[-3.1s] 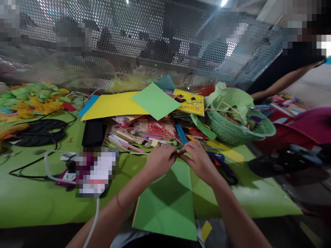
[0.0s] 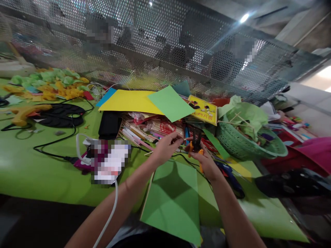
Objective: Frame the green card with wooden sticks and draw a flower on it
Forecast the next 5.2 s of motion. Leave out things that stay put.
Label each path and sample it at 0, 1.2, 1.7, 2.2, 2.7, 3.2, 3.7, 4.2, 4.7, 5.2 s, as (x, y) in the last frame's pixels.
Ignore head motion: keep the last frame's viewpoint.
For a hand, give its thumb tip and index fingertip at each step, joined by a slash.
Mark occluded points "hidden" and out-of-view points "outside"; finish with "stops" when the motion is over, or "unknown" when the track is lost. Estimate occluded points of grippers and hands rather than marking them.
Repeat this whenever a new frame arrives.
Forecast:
thin wooden stick: (167, 146) (162, 150) (163, 150) (163, 150) (163, 148) (179, 147) (179, 158) (177, 159) (176, 163) (174, 164)
orange-handled cutting pliers: (196, 146) (188, 150) (188, 152) (193, 147) (200, 132) (202, 135) stops
left hand: (183, 140)/(183, 143) (181, 143)/(182, 146) (180, 145)/(180, 149) (181, 144)/(182, 148) (179, 144)/(181, 143) (179, 150)/(188, 142) (177, 157)/(180, 159) (160, 152)/(160, 155) (157, 184)/(164, 175) (160, 185)/(165, 176)
right hand: (190, 153)/(188, 143) (183, 156)/(184, 153) (185, 156)/(183, 153) (190, 152)/(188, 146) (196, 132)/(200, 130) (189, 152)/(186, 150) (191, 161)/(188, 161) (193, 165)/(190, 165) (188, 167)/(185, 168) (187, 168)/(185, 168)

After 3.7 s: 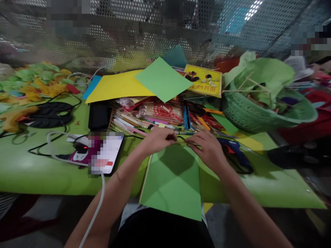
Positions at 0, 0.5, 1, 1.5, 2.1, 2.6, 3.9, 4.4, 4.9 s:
thin wooden stick: (175, 142) (173, 143) (172, 147) (171, 148) (180, 143) (176, 144) (173, 147) (176, 146) (180, 159)
blue hot glue gun: (233, 148) (233, 148) (233, 148) (233, 148) (233, 148) (233, 148) (233, 148) (233, 148) (241, 143)
left hand: (172, 141)/(176, 142) (154, 138)/(155, 141) (154, 170)/(160, 161) (156, 170)/(161, 161) (158, 152)/(163, 142) (155, 150)/(160, 141) (152, 151)/(155, 145) (155, 142)/(156, 144) (151, 159)/(152, 160)
right hand: (188, 143)/(186, 143) (191, 146)/(188, 147) (187, 149)/(184, 150) (185, 150)/(184, 150) (198, 142)/(195, 142) (192, 144)/(191, 146) (190, 147)/(189, 148) (243, 150)/(245, 149) (244, 154)/(251, 147)

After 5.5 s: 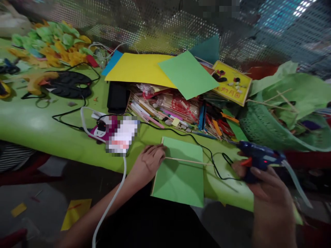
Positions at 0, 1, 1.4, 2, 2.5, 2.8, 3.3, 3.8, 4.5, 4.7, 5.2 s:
blue hot glue gun: (260, 156) (189, 139) (188, 139) (188, 140) (187, 140) (190, 140) (190, 140) (191, 140) (194, 142) stops
right hand: (250, 165)/(243, 159) (183, 146)/(188, 152) (181, 146)/(186, 152) (181, 147)/(185, 151) (180, 147)/(185, 151) (184, 148)/(190, 155) (184, 147)/(188, 151) (184, 148)/(188, 152) (187, 148)/(193, 155) (187, 148)/(193, 155) (187, 148)/(191, 152)

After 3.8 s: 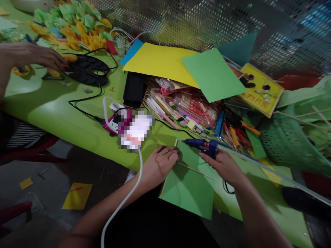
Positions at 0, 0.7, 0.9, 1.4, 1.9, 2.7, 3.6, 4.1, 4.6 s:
blue hot glue gun: (207, 146) (211, 148) (210, 148) (210, 148) (217, 151) (215, 151) (220, 152) (218, 153) (216, 151)
right hand: (200, 153)/(201, 158) (203, 154)/(207, 161) (203, 154)/(206, 161) (202, 154)/(204, 158) (209, 157)/(214, 165) (207, 157)/(213, 166) (211, 158)/(212, 161) (210, 159)/(216, 168) (209, 157)/(212, 164)

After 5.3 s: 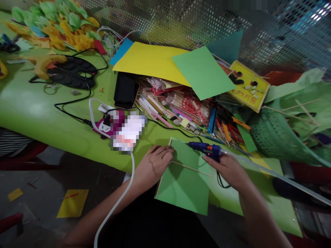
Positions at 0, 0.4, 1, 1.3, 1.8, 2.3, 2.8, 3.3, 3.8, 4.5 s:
blue hot glue gun: (210, 149) (216, 151) (214, 150) (214, 150) (213, 149) (214, 150) (215, 151) (217, 153) stops
right hand: (204, 156)/(207, 163) (208, 156)/(208, 160) (206, 155)/(208, 161) (206, 155)/(209, 162) (205, 155)/(209, 162) (206, 156)/(211, 164) (207, 156)/(210, 162) (210, 157)/(213, 165) (212, 158)/(216, 166) (211, 158)/(215, 167)

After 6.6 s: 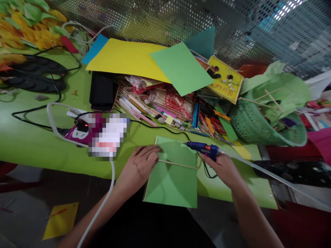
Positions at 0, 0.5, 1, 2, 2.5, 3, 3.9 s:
blue hot glue gun: (208, 149) (208, 149) (205, 148) (217, 151) (212, 150) stops
right hand: (201, 154)/(206, 162) (200, 154)/(206, 162) (197, 154)/(200, 158) (208, 157)/(205, 158) (204, 155)/(206, 159) (204, 154)/(208, 163) (204, 155)/(205, 158)

